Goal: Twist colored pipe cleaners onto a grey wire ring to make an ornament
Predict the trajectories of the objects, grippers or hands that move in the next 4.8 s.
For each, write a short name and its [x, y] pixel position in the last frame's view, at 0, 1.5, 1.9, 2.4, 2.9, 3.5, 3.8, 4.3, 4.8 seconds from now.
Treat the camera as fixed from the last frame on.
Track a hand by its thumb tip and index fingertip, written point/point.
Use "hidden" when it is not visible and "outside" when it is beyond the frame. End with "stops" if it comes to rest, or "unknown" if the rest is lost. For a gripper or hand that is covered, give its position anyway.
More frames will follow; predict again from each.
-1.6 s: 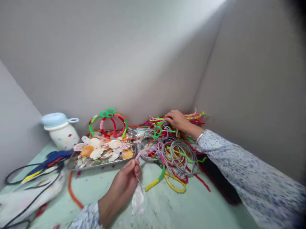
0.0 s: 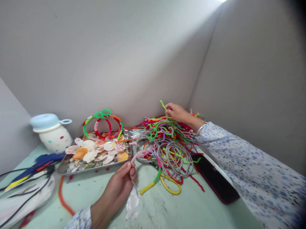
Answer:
lime green pipe cleaner: [165, 109] [185, 92] [177, 114] [172, 141] [170, 142] [172, 142] [173, 142] [170, 143] [162, 152]
left hand: [132, 164]/[133, 165] [133, 161]/[134, 163] [135, 163]/[135, 164] [134, 162]/[138, 163] [133, 162]/[137, 162] [136, 161]/[141, 162] [135, 164]/[138, 160] [136, 168]/[135, 159] [148, 178]/[149, 180]
right hand: [167, 111]/[164, 110] [183, 99]/[185, 101] [172, 130]/[172, 134] [165, 151]/[165, 153] [166, 150]/[166, 152] [168, 149]/[169, 152] [167, 151]/[168, 153] [165, 152]/[166, 153] [157, 162]/[158, 164]

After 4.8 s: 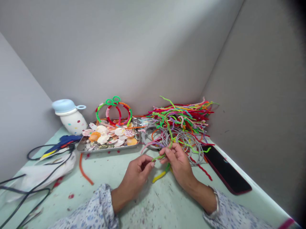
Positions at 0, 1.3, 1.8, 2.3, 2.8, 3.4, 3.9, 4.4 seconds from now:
lime green pipe cleaner: [171, 140] [176, 140] [178, 142] [186, 147] [186, 151] [180, 143] [183, 145] [189, 160]
left hand: [156, 164]/[156, 165] [159, 167]/[156, 171] [154, 162]/[151, 170] [160, 172]/[156, 184] [166, 180]/[159, 192] [155, 163]/[152, 175] [157, 165]/[152, 178] [161, 170]/[157, 184]
right hand: [166, 149]/[167, 151] [177, 135]/[178, 140] [201, 118]/[198, 121] [212, 116]/[210, 118] [205, 120]/[204, 121] [206, 117]/[209, 119] [212, 115]/[217, 120] [212, 115]/[214, 116]

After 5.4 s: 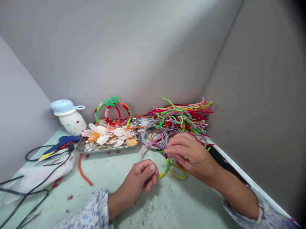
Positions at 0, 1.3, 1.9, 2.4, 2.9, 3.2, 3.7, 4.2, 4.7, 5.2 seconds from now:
lime green pipe cleaner: [184, 163] [163, 155] [172, 140] [171, 141] [168, 142] [166, 141] [167, 152] [168, 155] [203, 102] [200, 115]
left hand: [157, 164]/[156, 176] [149, 157]/[148, 158] [146, 152]/[145, 154] [142, 149]/[141, 152] [139, 148]/[137, 151] [139, 147]/[138, 151] [138, 146]/[137, 149] [136, 144]/[135, 147] [140, 148]/[136, 148] [148, 159]/[144, 154]
right hand: [169, 154]/[163, 155] [166, 155]/[165, 154] [200, 128]/[195, 128] [203, 128]/[194, 127] [196, 134]/[190, 131] [187, 143]/[184, 141] [191, 136]/[188, 138] [185, 153]/[184, 154] [202, 123]/[196, 129] [179, 129]/[173, 133]

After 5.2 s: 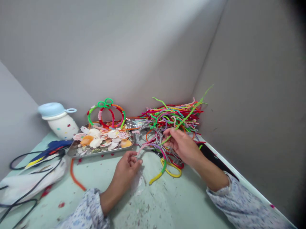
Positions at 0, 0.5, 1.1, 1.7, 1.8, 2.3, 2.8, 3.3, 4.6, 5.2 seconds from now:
grey wire ring partly wrapped in colored pipe cleaners: [161, 149] [145, 143] [145, 145] [145, 145] [145, 145] [145, 145] [145, 145] [144, 146] [136, 160] [139, 164]
lime green pipe cleaner: [189, 114] [201, 162] [200, 152] [200, 153] [200, 154] [202, 161] [200, 165] [201, 166] [197, 179] [186, 185]
left hand: [142, 159]/[138, 155] [141, 154]/[141, 150] [143, 156]/[145, 153] [144, 157]/[145, 153] [144, 157]/[145, 153] [146, 157]/[147, 152] [146, 158]/[147, 153] [147, 158]/[148, 155] [146, 160]/[148, 160] [148, 160]/[148, 160]
right hand: [171, 128]/[165, 133] [153, 154]/[154, 153] [150, 154]/[152, 153] [150, 155]/[151, 154] [150, 156]/[151, 154] [150, 157]/[151, 156] [151, 157]/[152, 156] [152, 158]/[153, 157] [151, 159]/[148, 157] [153, 161]/[148, 161]

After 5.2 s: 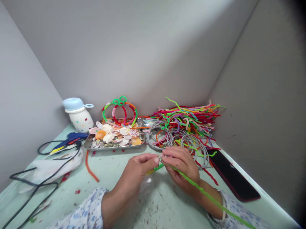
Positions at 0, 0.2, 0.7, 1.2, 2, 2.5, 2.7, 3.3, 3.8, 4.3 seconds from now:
grey wire ring partly wrapped in colored pipe cleaners: [160, 163] [160, 164] [160, 165] [160, 165] [159, 152] [159, 166] [163, 180] [165, 185] [166, 188] [167, 187]
lime green pipe cleaner: [204, 192] [203, 194] [198, 194] [195, 191] [197, 188] [220, 175] [226, 152] [226, 175] [226, 180] [225, 180]
left hand: [162, 160]/[161, 160] [162, 160]/[162, 162] [162, 161]/[164, 160] [162, 162]/[164, 157] [158, 162]/[163, 162] [157, 167]/[166, 166] [157, 164]/[163, 167] [160, 160]/[156, 169] [159, 172]/[159, 174] [159, 170]/[159, 174]
right hand: [166, 161]/[163, 161] [167, 163]/[163, 162] [166, 164]/[162, 162] [166, 163]/[162, 162] [168, 165]/[165, 164] [166, 164]/[164, 164] [166, 162]/[164, 163] [167, 168]/[163, 168] [167, 171]/[163, 170] [169, 172]/[164, 170]

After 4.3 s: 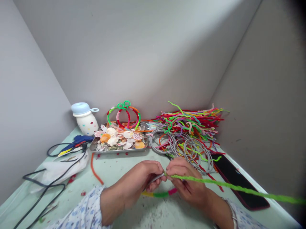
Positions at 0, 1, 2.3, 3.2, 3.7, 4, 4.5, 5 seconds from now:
grey wire ring partly wrapped in colored pipe cleaners: [170, 191] [171, 191] [172, 191] [174, 194] stops
lime green pipe cleaner: [229, 186] [230, 187] [233, 188] [235, 185] [238, 184] [239, 185] [236, 185] [237, 184]
left hand: [163, 173]/[163, 178] [162, 178]/[164, 179] [166, 181]/[165, 180] [168, 183]/[165, 181] stops
right hand: [172, 176]/[168, 174] [174, 177]/[168, 175] [178, 182]/[171, 180] stops

